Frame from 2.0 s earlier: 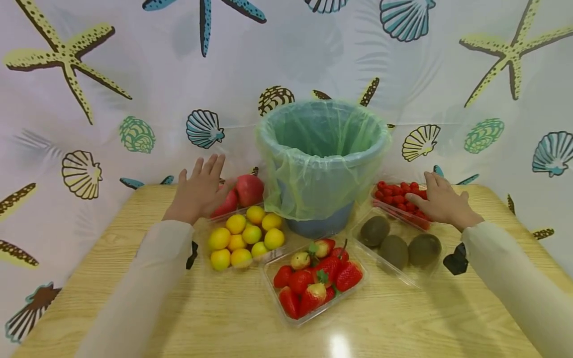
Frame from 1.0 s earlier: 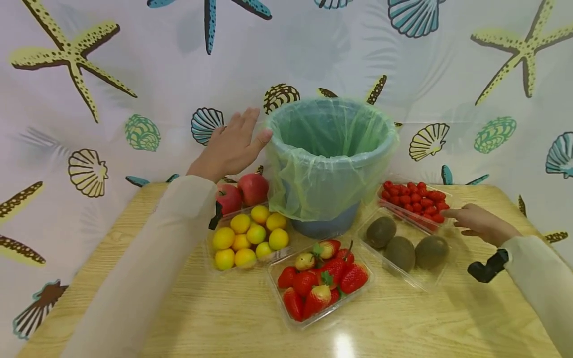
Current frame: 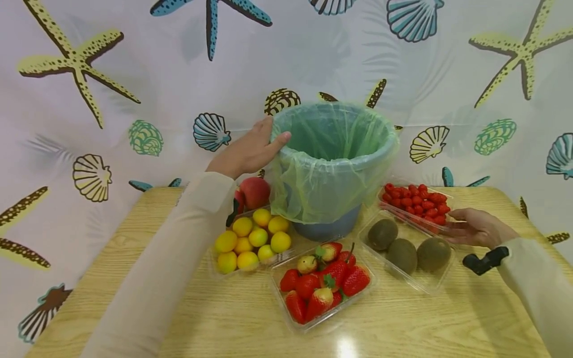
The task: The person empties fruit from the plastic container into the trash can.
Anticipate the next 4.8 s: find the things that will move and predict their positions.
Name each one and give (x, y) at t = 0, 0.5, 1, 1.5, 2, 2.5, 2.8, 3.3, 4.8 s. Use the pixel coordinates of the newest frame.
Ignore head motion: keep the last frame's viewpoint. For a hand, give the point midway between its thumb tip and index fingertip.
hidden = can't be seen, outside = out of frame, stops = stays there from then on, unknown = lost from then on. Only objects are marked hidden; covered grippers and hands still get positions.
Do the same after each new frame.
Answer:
clear plastic cherry tomato container: (415, 207) (415, 207) (415, 207) (415, 207) (413, 203) (412, 203) (416, 203) (425, 191) (458, 134)
bunch of red cherry tomatoes: (415, 203) (415, 203) (415, 203) (420, 204) (418, 199) (416, 199) (419, 199) (429, 189) (457, 135)
right hand: (413, 210) (414, 213) (421, 207) (422, 210) (412, 201) (408, 202) (411, 205) (426, 188) (465, 136)

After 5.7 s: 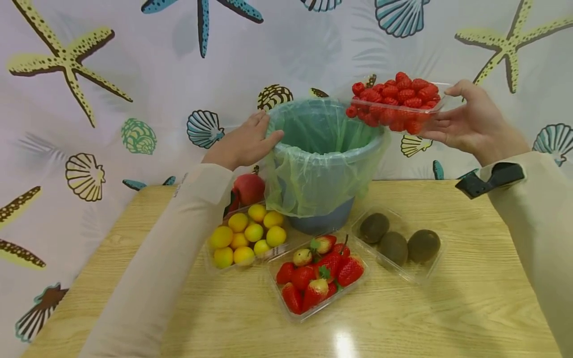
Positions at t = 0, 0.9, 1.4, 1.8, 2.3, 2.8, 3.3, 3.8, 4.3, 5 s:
clear plastic cherry tomato container: (396, 105) (358, 109) (350, 110) (344, 112) (343, 110) (340, 112) (333, 108) (332, 106) (350, 103) (385, 103)
bunch of red cherry tomatoes: (396, 102) (361, 106) (348, 115) (344, 121) (341, 127) (331, 130) (321, 120) hidden hidden hidden
right hand: (404, 108) (363, 103) (353, 102) (344, 107) (343, 107) (342, 107) (337, 102) (338, 98) (357, 97) (390, 104)

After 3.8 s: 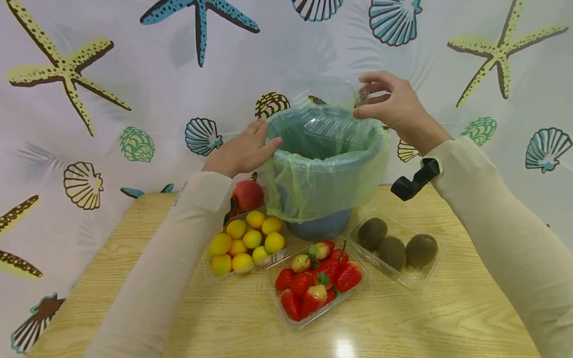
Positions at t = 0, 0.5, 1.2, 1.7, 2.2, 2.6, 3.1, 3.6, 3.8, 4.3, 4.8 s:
clear plastic cherry tomato container: (329, 112) (346, 109) (381, 110) (408, 112) (432, 142) (429, 170) (407, 202) (402, 207) (401, 206) stops
right hand: (334, 104) (353, 103) (385, 110) (421, 121) (439, 152) (426, 170) (406, 193) (398, 203) (401, 205) (404, 210) (412, 229)

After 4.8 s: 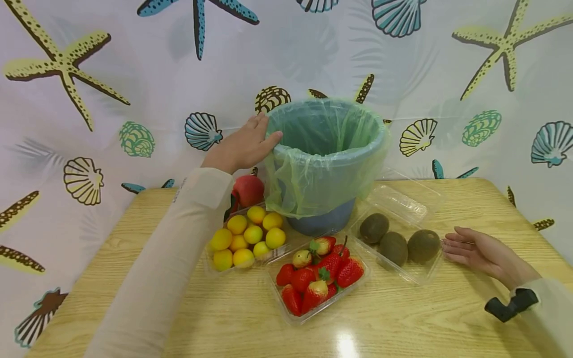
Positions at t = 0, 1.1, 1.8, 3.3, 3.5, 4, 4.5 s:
clear plastic kiwi container: (397, 245) (397, 245) (396, 241) (394, 239) (395, 241) (413, 234) (429, 220)
brown kiwi: (373, 228) (373, 228) (372, 226) (372, 225) (373, 226) (389, 216) (405, 201)
brown kiwi: (393, 249) (393, 249) (392, 245) (387, 243) (389, 244) (407, 237) (422, 222)
brown kiwi: (424, 246) (424, 246) (422, 240) (418, 237) (421, 239) (440, 234) (457, 220)
right hand: (414, 225) (408, 258) (410, 249) (398, 239) (399, 242) (418, 241) (428, 226)

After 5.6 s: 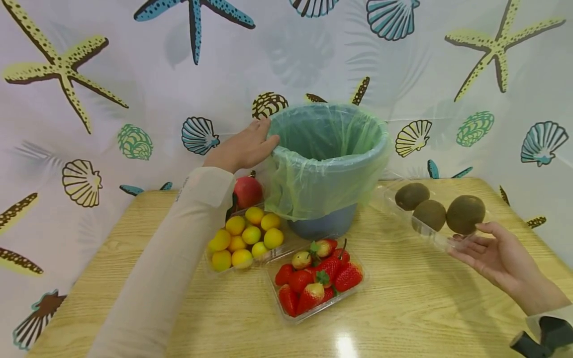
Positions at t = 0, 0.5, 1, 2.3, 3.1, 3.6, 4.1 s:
clear plastic kiwi container: (436, 215) (443, 204) (452, 185) (436, 122) (404, 105) (379, 106) (364, 107)
brown kiwi: (412, 196) (419, 185) (426, 168) (409, 110) (377, 97) (353, 101) (341, 104)
brown kiwi: (429, 217) (436, 205) (444, 186) (429, 123) (400, 109) (376, 110) (362, 111)
brown kiwi: (466, 214) (474, 202) (484, 183) (466, 111) (435, 92) (406, 90) (389, 88)
right hand: (436, 218) (445, 206) (452, 191) (445, 132) (417, 112) (392, 107) (376, 103)

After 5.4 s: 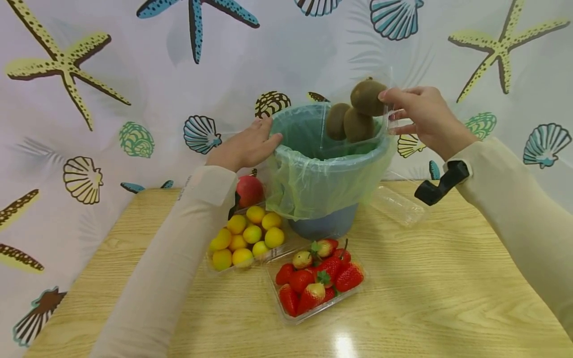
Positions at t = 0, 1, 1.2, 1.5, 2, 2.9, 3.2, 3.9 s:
clear plastic kiwi container: (356, 114) (354, 116) (353, 115) (355, 115) (374, 105) (417, 115) (456, 129) (463, 176)
right hand: (357, 107) (353, 108) (354, 107) (358, 106) (375, 105) (432, 118) (465, 133) (464, 173)

